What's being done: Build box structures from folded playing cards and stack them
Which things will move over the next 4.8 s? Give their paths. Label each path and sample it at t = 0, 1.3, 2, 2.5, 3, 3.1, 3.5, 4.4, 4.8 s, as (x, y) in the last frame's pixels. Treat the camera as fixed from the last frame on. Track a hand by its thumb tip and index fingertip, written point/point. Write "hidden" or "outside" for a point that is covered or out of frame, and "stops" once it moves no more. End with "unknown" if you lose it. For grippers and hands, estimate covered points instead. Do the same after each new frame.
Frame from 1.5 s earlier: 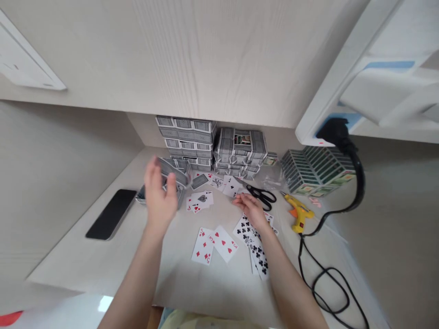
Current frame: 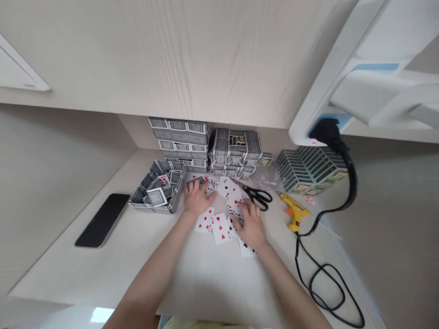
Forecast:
ace of spades card: (199, 201) (199, 201) (203, 221) (202, 214) (205, 218) (207, 220) (221, 208) (222, 212) (224, 211)
red ace card: hidden hidden (233, 197) (222, 206) (220, 212) (221, 212) (234, 204) stops
three of diamonds card: (204, 220) (202, 253) stops
three of hearts card: (221, 228) (217, 254) stops
nine of clubs card: (246, 242) (237, 249) stops
left hand: (215, 193)/(207, 180) (207, 188)/(209, 187) (210, 192)/(209, 199) (201, 186)/(204, 197) (206, 188)/(207, 193) (210, 190)/(211, 194) (217, 196)/(217, 191) (220, 199)/(220, 196) (221, 200)/(217, 199)
right hand: (234, 217)/(237, 203) (238, 201)/(237, 199) (233, 203)/(234, 202) (220, 214)/(224, 222) (218, 216)/(220, 218) (216, 219)/(219, 221) (227, 207)/(226, 211) (228, 207)/(230, 202) (232, 204)/(228, 202)

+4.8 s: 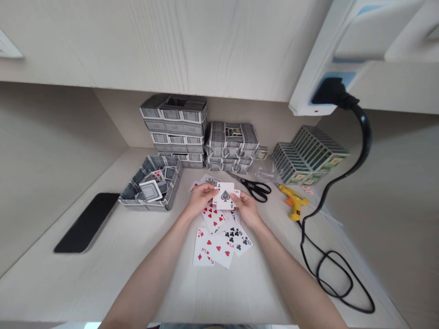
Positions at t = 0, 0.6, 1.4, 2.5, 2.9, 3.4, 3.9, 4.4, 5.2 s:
left hand: (220, 191)/(216, 192) (222, 192)/(217, 195) (221, 192)/(220, 195) (225, 197)/(223, 199) (225, 198)/(222, 200) (225, 196)/(221, 201) (224, 192)/(223, 200) (226, 198)/(223, 198) (224, 195)/(215, 204)

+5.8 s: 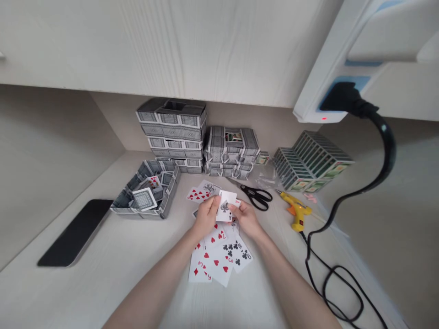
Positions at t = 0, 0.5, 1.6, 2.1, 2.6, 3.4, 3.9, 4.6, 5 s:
right hand: (227, 206)/(228, 208) (225, 208)/(227, 211) (225, 208)/(228, 215) (230, 203)/(230, 207) (228, 204)/(229, 209) (234, 199)/(231, 205) (232, 200)/(231, 204) stops

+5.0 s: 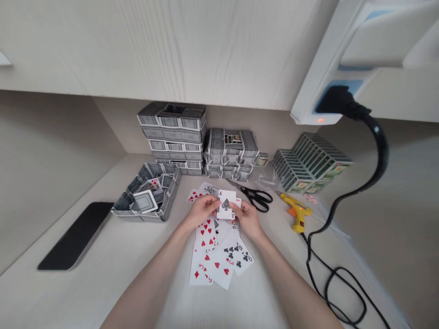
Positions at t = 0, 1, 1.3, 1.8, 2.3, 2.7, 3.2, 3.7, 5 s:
left hand: (223, 203)/(218, 208) (226, 211)/(222, 221) (230, 213)/(224, 224) (229, 207)/(226, 213) (228, 210)/(223, 218) (229, 211)/(224, 217) (230, 211)/(226, 217) (229, 210)/(224, 216) (226, 205)/(223, 211)
right hand: (230, 204)/(228, 206) (235, 206)/(231, 203) (236, 206)/(234, 201) (244, 196)/(236, 202) (234, 204)/(228, 208) (236, 201)/(230, 210) (239, 200)/(234, 211) (236, 202)/(236, 216) (233, 206)/(231, 210)

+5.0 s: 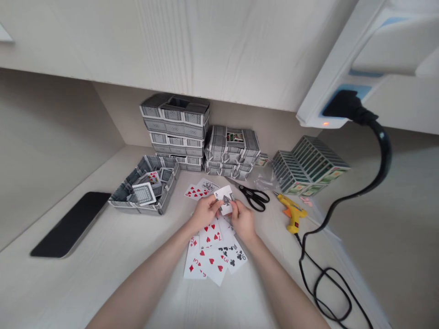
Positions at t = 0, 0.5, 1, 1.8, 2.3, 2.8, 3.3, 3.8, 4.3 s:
left hand: (224, 202)/(220, 209) (225, 204)/(226, 205) (221, 200)/(223, 200) (220, 200)/(221, 194) (222, 198)/(219, 192) (222, 198)/(220, 192) (221, 198)/(220, 190) (221, 199)/(219, 197) (222, 200)/(222, 192)
right hand: (230, 204)/(228, 208) (232, 202)/(232, 199) (230, 202)/(231, 201) (231, 202)/(232, 194) (233, 200)/(234, 192) (233, 201)/(234, 190) (232, 201)/(230, 196) (231, 202)/(231, 201) (232, 202)/(231, 201)

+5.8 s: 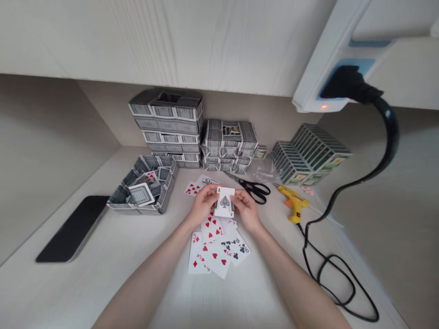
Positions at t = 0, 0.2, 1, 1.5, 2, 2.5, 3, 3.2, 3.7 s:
ace of spades card: (224, 202) (223, 204) (222, 208) (224, 212) (220, 212) (218, 210) stops
left hand: (221, 195)/(221, 188) (218, 196)/(223, 190) (215, 199)/(222, 199) (218, 202)/(227, 204) (219, 200)/(222, 202) (221, 197)/(224, 195) (223, 198)/(224, 197) stops
right hand: (232, 197)/(231, 196) (230, 198)/(230, 198) (229, 200)/(232, 199) (230, 194)/(227, 203) (226, 200)/(224, 209) (226, 199)/(223, 206) (222, 201)/(218, 203) stops

